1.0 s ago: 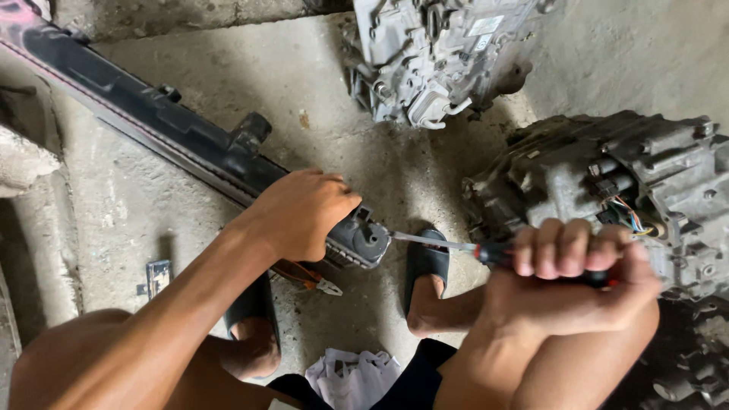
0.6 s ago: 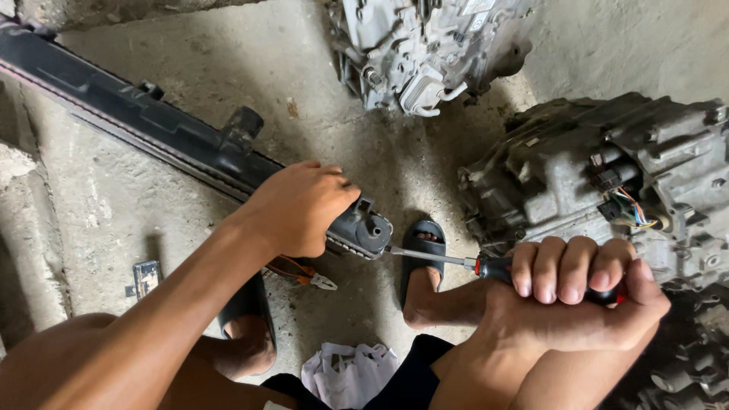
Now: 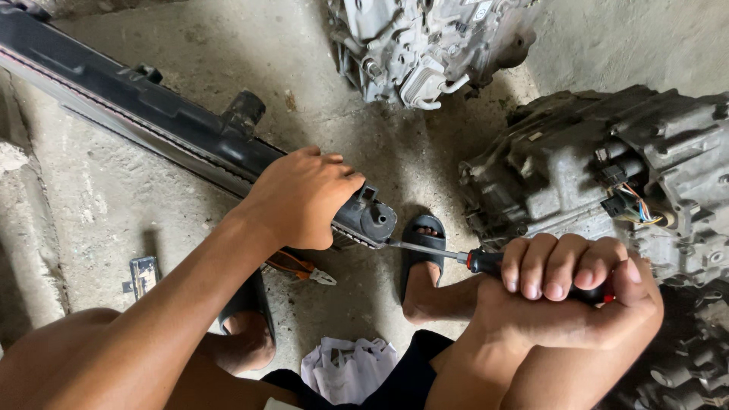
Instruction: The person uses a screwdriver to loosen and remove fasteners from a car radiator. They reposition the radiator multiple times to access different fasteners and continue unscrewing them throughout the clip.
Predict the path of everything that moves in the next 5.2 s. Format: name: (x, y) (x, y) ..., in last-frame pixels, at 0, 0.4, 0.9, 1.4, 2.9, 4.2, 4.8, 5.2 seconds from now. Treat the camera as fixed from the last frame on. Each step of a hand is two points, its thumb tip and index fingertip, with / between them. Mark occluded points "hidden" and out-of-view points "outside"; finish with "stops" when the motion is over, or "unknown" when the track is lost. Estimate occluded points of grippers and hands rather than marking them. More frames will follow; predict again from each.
black and red screwdriver: (494, 264) (486, 274) (466, 283) (475, 279) (535, 279) (520, 252) (497, 281) (481, 282)
black car radiator: (188, 132) (192, 136) (193, 136) (194, 138) (184, 145) (188, 148) (199, 147) (197, 148)
left hand: (317, 217)/(346, 187) (314, 220)/(342, 194) (311, 220)/(337, 198) (313, 221)/(340, 197) (423, 310)/(426, 296) (399, 259)/(385, 250) (363, 229)/(350, 220) (382, 237)/(367, 231)
right hand: (638, 270)/(585, 284) (629, 295)/(569, 301) (604, 324)/(549, 334) (616, 310)/(559, 317) (647, 255)/(626, 283) (643, 243)/(618, 272) (651, 294)/(593, 311) (627, 309)/(569, 313)

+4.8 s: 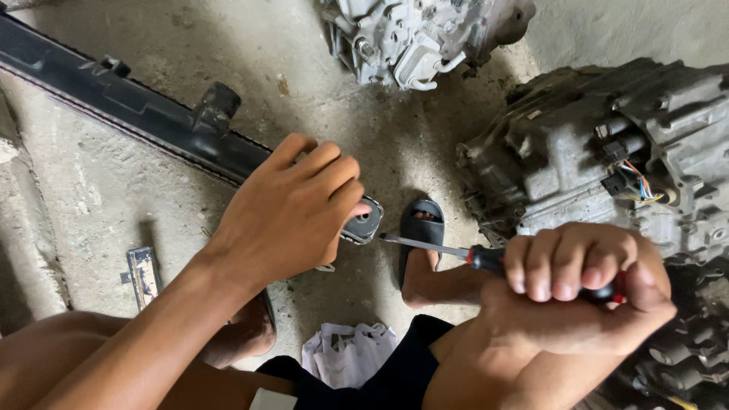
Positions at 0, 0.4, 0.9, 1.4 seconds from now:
black and red screwdriver: (492, 261) (475, 262) (461, 263) (469, 259)
left hand: (355, 212)/(341, 203) (374, 219)/(359, 213) (370, 226)/(371, 201) (368, 226)/(371, 201)
right hand: (650, 269)/(590, 288) (624, 286)/(565, 291) (606, 304)/(554, 303) (611, 273)/(557, 282)

